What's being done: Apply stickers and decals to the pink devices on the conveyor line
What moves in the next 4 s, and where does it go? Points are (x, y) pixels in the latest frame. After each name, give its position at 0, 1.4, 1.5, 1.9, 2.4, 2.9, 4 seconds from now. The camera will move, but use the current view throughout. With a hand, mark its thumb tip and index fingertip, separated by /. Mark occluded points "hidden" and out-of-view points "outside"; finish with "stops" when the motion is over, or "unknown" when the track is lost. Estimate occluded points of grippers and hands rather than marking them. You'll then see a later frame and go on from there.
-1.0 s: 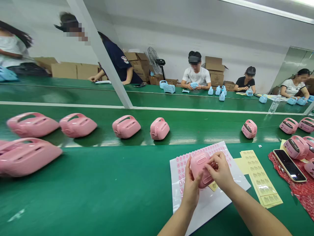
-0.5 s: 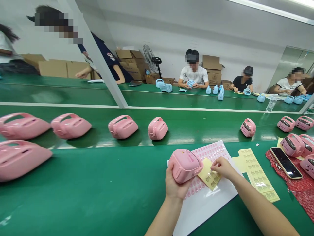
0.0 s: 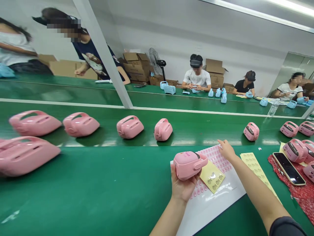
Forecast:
pink toy device with handle: (188, 165) (189, 168) (190, 168) (190, 166) (199, 167) (209, 174) (208, 175)
left hand: (173, 164)/(185, 155) (178, 167)/(189, 156) (179, 167)/(189, 156) (181, 164)/(187, 155) (196, 171)/(189, 155) (204, 176)/(200, 161) (211, 188)/(205, 163)
right hand: (220, 147)/(216, 146) (198, 164)/(200, 168) (201, 159)/(207, 163) (219, 147)/(217, 143) (217, 146)/(216, 147) (210, 165)/(211, 165) (210, 168)/(210, 173)

